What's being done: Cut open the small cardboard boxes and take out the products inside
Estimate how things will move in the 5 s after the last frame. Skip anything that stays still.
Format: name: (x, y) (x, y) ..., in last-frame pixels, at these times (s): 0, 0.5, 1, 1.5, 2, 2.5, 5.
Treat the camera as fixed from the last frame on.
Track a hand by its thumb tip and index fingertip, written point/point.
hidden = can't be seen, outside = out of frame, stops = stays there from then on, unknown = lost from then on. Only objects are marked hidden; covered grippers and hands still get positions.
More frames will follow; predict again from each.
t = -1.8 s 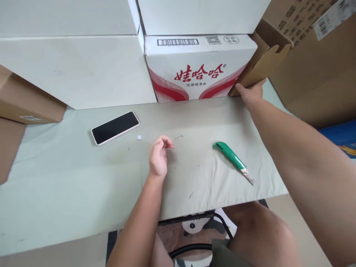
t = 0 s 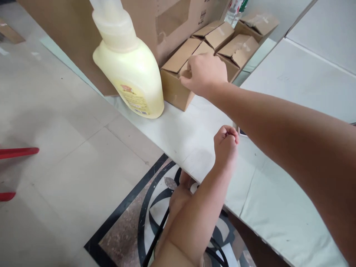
small brown cardboard box: (181, 76) (213, 88) (298, 206) (292, 206) (288, 203) (327, 225) outside
green utility knife: (349, 248) (349, 248) outside outside outside outside outside
left hand: (236, 142)/(233, 137) (242, 140)/(245, 139) (316, 183)/(312, 172) outside/(349, 194) outside outside outside/(333, 202)
right hand: (177, 77)/(188, 74) (258, 101)/(263, 109) outside outside outside unknown

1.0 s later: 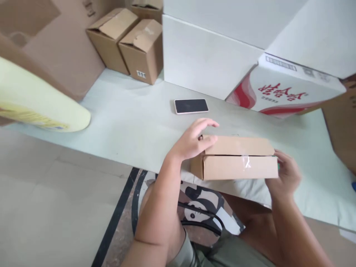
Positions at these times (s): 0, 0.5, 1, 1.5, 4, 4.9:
small brown cardboard box: (236, 157) (239, 159) (235, 158) (258, 162) (268, 158) (275, 162)
green utility knife: (286, 167) (297, 163) (307, 159) (347, 178) (294, 153) (294, 153)
left hand: (215, 135)/(216, 128) (257, 140)/(249, 133) (264, 143)/(253, 138) (261, 146)/(255, 145) (270, 136)/(239, 145) (249, 141)/(236, 154)
right hand: (266, 160)/(267, 156) (281, 164)/(284, 161) (314, 166)/(314, 161) outside unknown

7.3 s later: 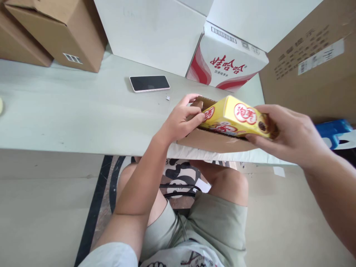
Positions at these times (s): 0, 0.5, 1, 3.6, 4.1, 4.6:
small brown cardboard box: (220, 133) (221, 130) (221, 130) (221, 130) (221, 130) (222, 125)
yellow snack box: (236, 119) (242, 92) (253, 32) (245, 87) hidden hidden
left hand: (204, 115)/(196, 126) (208, 107)/(200, 80) (223, 51)/(193, 39) (171, 94)/(177, 100) (169, 89)/(175, 98) (185, 107)/(180, 110)

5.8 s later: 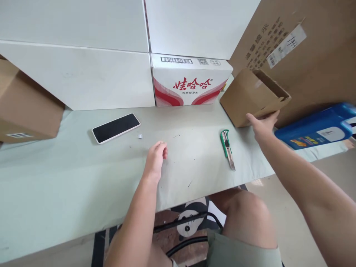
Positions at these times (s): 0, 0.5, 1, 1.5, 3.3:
small brown cardboard box: (253, 98) (236, 78) (230, 87) stops
small brown cardboard box: (27, 104) (27, 104) (27, 104) (27, 104) (191, 168)
left hand: (166, 145)/(164, 152) (160, 141)/(159, 147) (145, 146)/(143, 156) (66, 172)/(63, 189) (161, 158)/(164, 153)
right hand: (245, 116)/(275, 106) (223, 93)/(247, 87) (218, 115)/(221, 105) (72, 139)/(53, 129) (216, 163)/(212, 155)

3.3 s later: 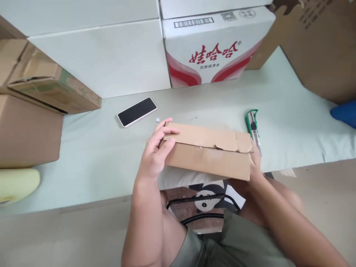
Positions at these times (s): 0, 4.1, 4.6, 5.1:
small brown cardboard box: (209, 151) (210, 150) (218, 148) (214, 147)
left hand: (176, 139)/(179, 135) (164, 150)/(194, 156) (171, 162)/(189, 158) (177, 169)/(180, 156)
right hand: (238, 146)/(233, 138) (249, 132)/(245, 120) (297, 150)/(265, 154) (289, 152)/(241, 155)

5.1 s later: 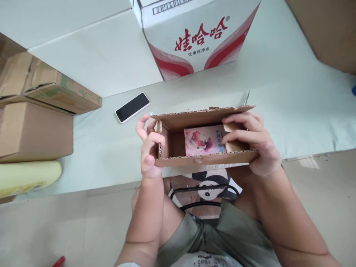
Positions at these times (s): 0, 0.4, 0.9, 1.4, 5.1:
small brown cardboard box: (205, 138) (205, 145) (176, 170) (172, 174) (193, 139)
left hand: (148, 160)/(161, 148) (155, 172)/(155, 158) (161, 174)/(152, 174) (162, 176)/(152, 176) unknown
right hand: (258, 142)/(220, 145) (276, 152)/(244, 145) (231, 174)/(235, 167) (198, 153)/(212, 136) (218, 181)/(234, 124)

